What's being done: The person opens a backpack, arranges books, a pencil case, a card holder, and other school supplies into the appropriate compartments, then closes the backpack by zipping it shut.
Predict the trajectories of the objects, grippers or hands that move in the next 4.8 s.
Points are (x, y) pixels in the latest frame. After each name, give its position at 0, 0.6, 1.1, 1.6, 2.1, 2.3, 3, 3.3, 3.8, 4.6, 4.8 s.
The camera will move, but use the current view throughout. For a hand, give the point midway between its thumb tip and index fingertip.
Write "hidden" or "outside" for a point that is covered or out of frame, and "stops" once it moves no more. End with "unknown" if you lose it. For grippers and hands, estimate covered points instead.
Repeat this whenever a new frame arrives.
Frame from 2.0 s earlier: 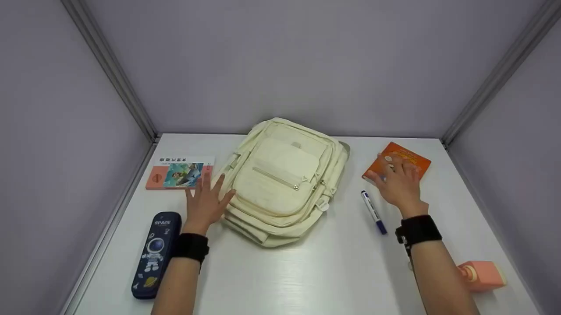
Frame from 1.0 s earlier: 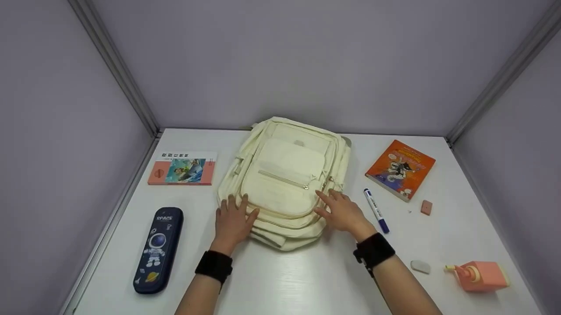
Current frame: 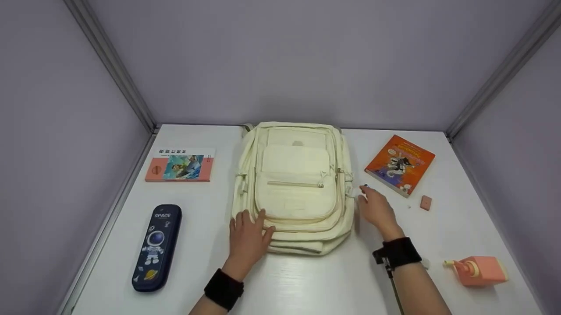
left hand: (273, 217) (289, 211) (288, 210) unknown
right hand: (358, 190) (352, 191) (345, 188) (345, 185) (353, 196) (354, 202) (351, 241) (344, 243) (329, 248) (332, 240) (329, 239)

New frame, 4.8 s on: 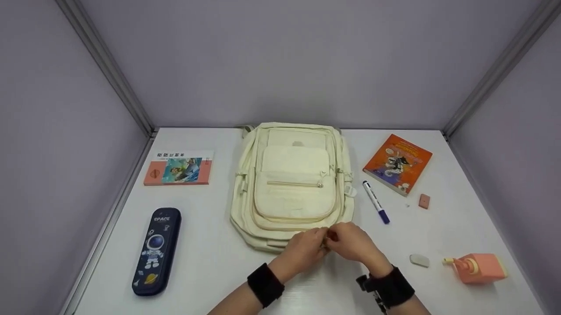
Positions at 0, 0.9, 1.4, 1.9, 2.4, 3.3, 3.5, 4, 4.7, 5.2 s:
left hand: (328, 239) (324, 239) (317, 241) (298, 238) (273, 235) (250, 229) (254, 233) (251, 229) (228, 209) (232, 190)
right hand: (328, 239) (330, 232) (330, 231) (334, 230) (336, 230) (330, 230) (311, 230) (298, 230) (301, 228) (305, 228)

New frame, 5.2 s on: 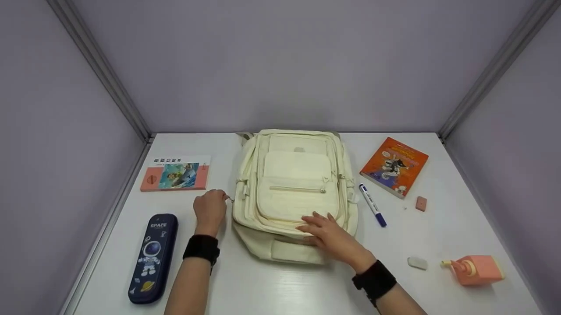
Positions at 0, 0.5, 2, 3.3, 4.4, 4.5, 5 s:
cream backpack: (295, 195) (297, 196) (297, 196) (292, 196) (284, 186) stops
left hand: (229, 195) (232, 187) (285, 212) (272, 196) (256, 157) stops
right hand: (303, 232) (305, 233) (320, 200) (376, 190) (395, 198) (400, 198) (401, 198)

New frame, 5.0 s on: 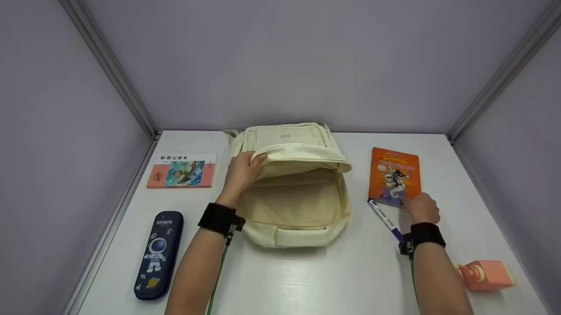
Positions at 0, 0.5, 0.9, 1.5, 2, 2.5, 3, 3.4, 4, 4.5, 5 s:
cream backpack: (290, 186) (290, 184) (290, 185) (290, 185) (290, 184) (289, 184) (294, 178) stops
orange cartoon book: (394, 176) (395, 176) (395, 178) (398, 170) (399, 162) (385, 137) (370, 107) (345, 126) (332, 163) (332, 167) (316, 152)
left hand: (264, 158) (264, 159) (264, 160) (264, 159) (261, 157) (259, 156) (265, 148) (265, 139) stops
right hand: (408, 200) (405, 201) (406, 199) (407, 183) (412, 178) (403, 161) (397, 156) (379, 171) (366, 196) (365, 201) (346, 196)

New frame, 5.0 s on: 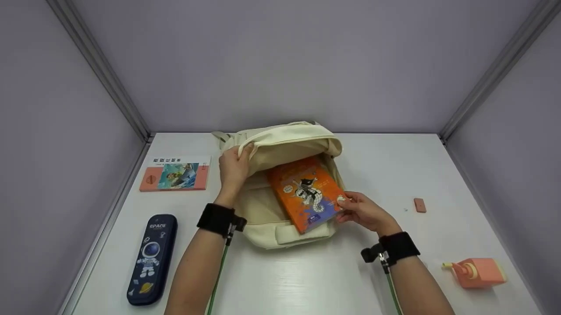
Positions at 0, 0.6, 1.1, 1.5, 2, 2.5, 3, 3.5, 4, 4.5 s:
cream backpack: (282, 185) (283, 185) (284, 185) (284, 185) (284, 186) (292, 188) stops
orange cartoon book: (307, 192) (297, 185) (292, 188) stops
left hand: (250, 150) (252, 151) (255, 153) (258, 156) (270, 169) (278, 178) (279, 190) (278, 196) (254, 181) (220, 181)
right hand: (336, 197) (322, 195) (314, 195) (324, 170) (328, 162) (330, 188) (327, 197) (327, 201) (329, 194) (330, 178)

